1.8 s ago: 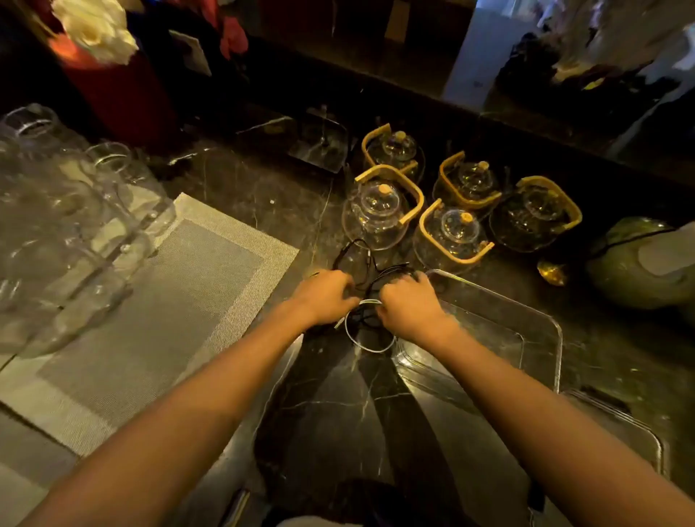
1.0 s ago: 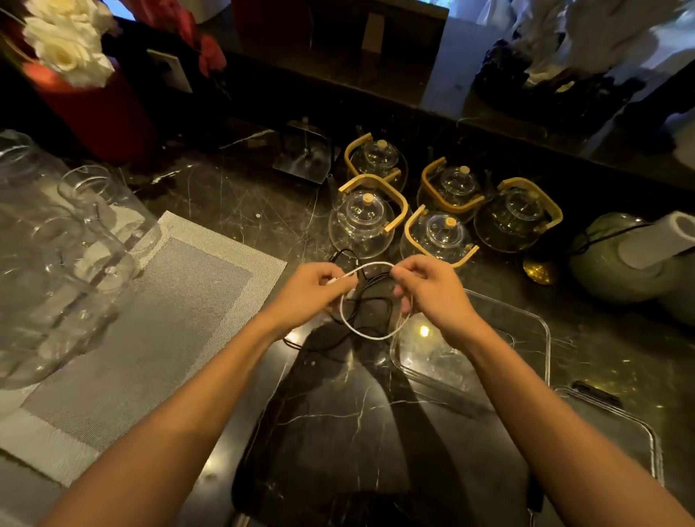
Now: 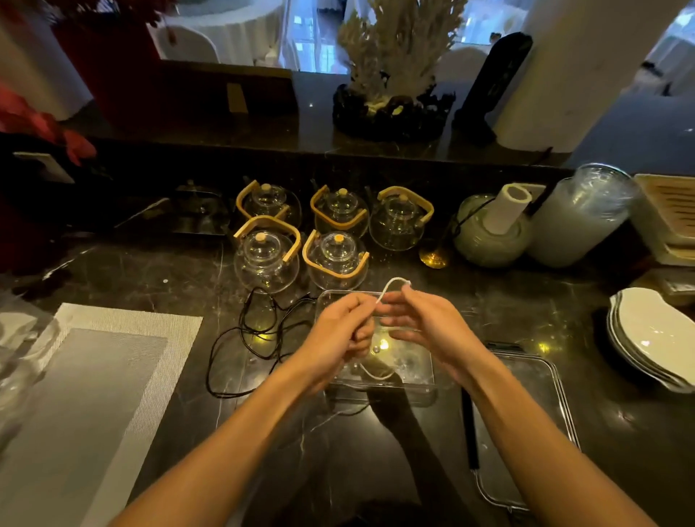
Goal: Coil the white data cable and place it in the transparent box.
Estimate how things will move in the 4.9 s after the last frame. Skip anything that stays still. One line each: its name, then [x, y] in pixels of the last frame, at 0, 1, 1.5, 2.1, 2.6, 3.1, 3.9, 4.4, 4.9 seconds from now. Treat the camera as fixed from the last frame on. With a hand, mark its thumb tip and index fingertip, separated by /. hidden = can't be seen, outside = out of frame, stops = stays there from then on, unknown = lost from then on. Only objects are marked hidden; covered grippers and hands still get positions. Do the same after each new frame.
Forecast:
white data cable: [384, 326] [394, 325] [379, 340] [371, 344] [375, 302] [345, 309] [381, 313] [368, 332] [379, 312]
left hand: [371, 302]/[384, 312] [355, 309]/[360, 329] [369, 266]/[381, 273] [367, 261]/[391, 267] [372, 286]/[395, 335] [328, 259]/[360, 273] [375, 290]/[391, 326] [364, 278]/[361, 299] [367, 277]/[376, 312]
right hand: [400, 290]/[383, 303] [403, 300]/[399, 285] [384, 333]/[376, 339] [372, 334]/[377, 346] [365, 274]/[380, 293] [352, 331]/[352, 359] [386, 309]/[384, 321] [370, 339]/[368, 345] [379, 333]/[374, 333]

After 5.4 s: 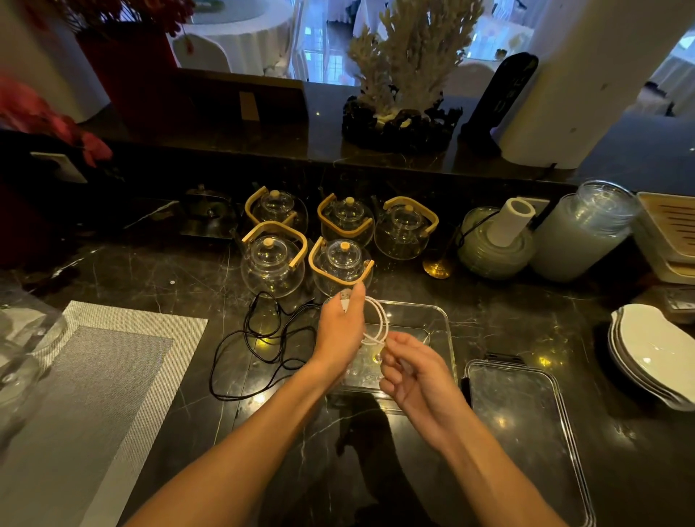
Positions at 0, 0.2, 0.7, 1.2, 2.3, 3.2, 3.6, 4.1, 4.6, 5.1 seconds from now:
white data cable: [372, 319] [374, 314] [377, 308] [381, 328] [388, 338] [383, 328] [382, 324] [382, 336] [380, 336] [371, 333]
left hand: [361, 284]/[361, 312] [355, 279]/[362, 304] [362, 273]/[369, 299] [372, 296]/[375, 319] [394, 314]/[389, 326] [383, 303]/[378, 320] [375, 307]/[371, 326] [380, 317]/[376, 338] [380, 332]/[369, 332] [352, 332]/[355, 326]
right hand: [382, 343]/[380, 342] [403, 335]/[392, 319] [391, 342]/[380, 328] [384, 331]/[378, 329] [394, 329]/[386, 330] [390, 328]/[375, 330] [378, 334]/[371, 332] [390, 323]/[383, 318] [390, 335]/[390, 335] [374, 338]/[376, 334]

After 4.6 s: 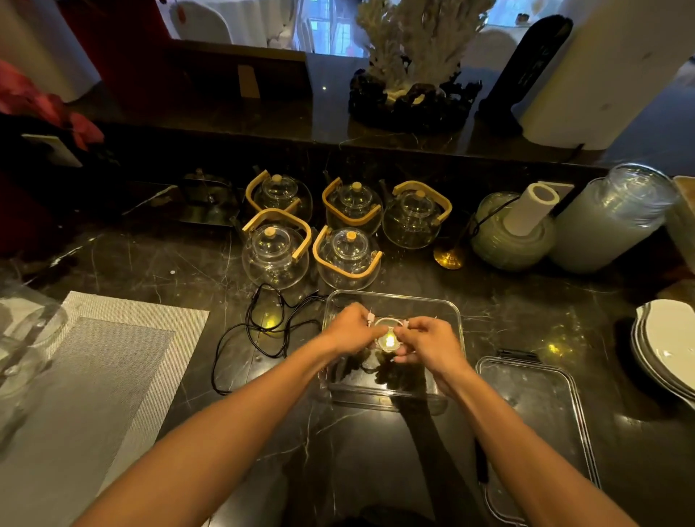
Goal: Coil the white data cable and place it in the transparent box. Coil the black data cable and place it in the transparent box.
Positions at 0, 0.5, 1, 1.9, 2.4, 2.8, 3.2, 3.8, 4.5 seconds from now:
white data cable: [388, 332] [378, 327] [374, 332] [362, 335] stops
black data cable: [258, 339] [258, 339] [258, 339] [274, 334] [268, 331] [262, 340] [269, 356] [270, 374] [287, 394]
left hand: [387, 328]/[376, 329] [358, 326]/[361, 320] [359, 318]/[362, 315] [270, 321]/[263, 311] [256, 304]/[269, 310] [240, 295]/[250, 292] [274, 371]/[282, 394] [280, 385]/[291, 397] [242, 364]/[286, 371]
right hand: [398, 332]/[398, 331] [381, 332]/[383, 329] [384, 331]/[379, 329] [287, 305]/[291, 299] [267, 282]/[275, 304] [260, 305]/[257, 317] [303, 285]/[298, 280] [302, 329]/[291, 354] [253, 365]/[275, 397]

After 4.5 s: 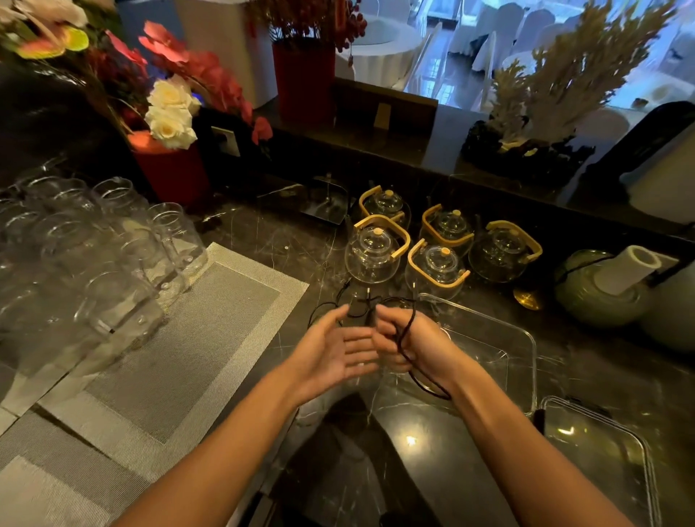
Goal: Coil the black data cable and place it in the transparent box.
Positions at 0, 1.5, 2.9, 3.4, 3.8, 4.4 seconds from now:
black data cable: [396, 339] [420, 358] [450, 378] [453, 398] stops
left hand: [356, 313]/[383, 334] [394, 290]/[381, 350] [462, 273]/[477, 280] [470, 275]/[482, 287] [467, 268]/[493, 278] [453, 258]/[493, 276]
right hand: [376, 309]/[391, 335] [389, 320]/[389, 354] [471, 304]/[442, 313] [460, 314]/[464, 336] [453, 324]/[463, 343] [453, 331]/[462, 359]

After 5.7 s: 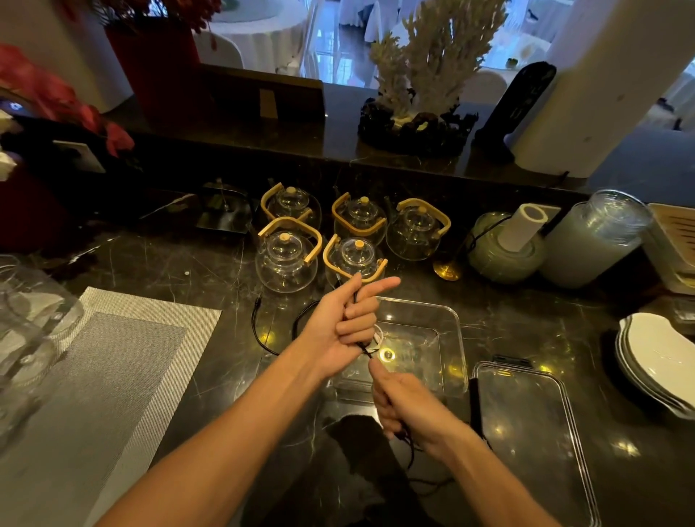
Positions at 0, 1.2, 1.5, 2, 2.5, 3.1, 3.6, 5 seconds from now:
black data cable: [371, 356] [367, 348] [368, 349] [355, 338] [360, 331] [364, 329] [377, 335] [382, 338]
left hand: [365, 277]/[400, 284] [369, 279]/[393, 284] [389, 319]/[405, 353] [356, 293]/[380, 318] [378, 304]/[403, 318] [371, 291]/[395, 308] [388, 301]/[375, 320] [381, 298]/[391, 312]
right hand: [364, 363]/[382, 402] [366, 356]/[386, 389] [382, 324]/[394, 349] [359, 327]/[351, 345] [382, 336]/[404, 358] [371, 331]/[364, 352] [381, 347]/[368, 341] [381, 334]/[372, 363]

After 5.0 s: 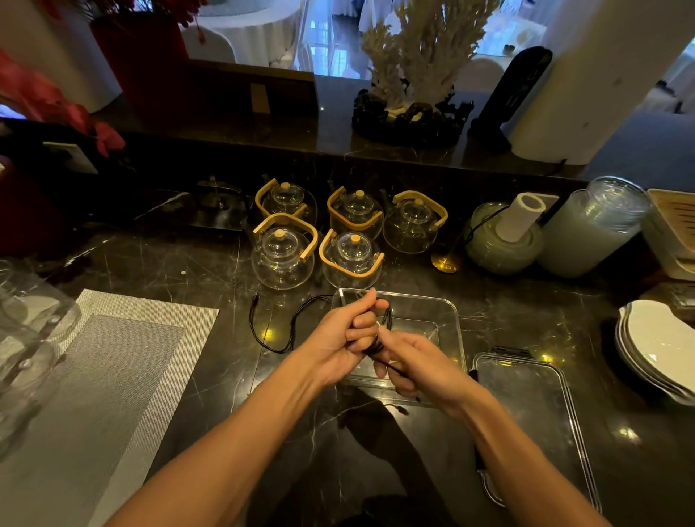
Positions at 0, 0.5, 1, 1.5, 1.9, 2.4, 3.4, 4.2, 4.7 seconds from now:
black data cable: [378, 334] [380, 348] [378, 340] [383, 333] [387, 332] [385, 331] [376, 343] [383, 347] [379, 342]
left hand: [376, 294]/[387, 307] [396, 322]/[404, 344] [376, 313]/[386, 322] [381, 303]/[397, 311] [382, 295]/[396, 308] [385, 293]/[395, 307] [373, 308]/[379, 322] [389, 313]/[395, 332] [387, 310]/[386, 334]
right hand: [377, 329]/[369, 359] [410, 324]/[443, 332] [393, 305]/[384, 316] [441, 290]/[434, 300] [409, 319]/[397, 334] [400, 322]/[390, 332] [376, 329]/[383, 311] [398, 311]/[391, 323] [390, 319]/[376, 329]

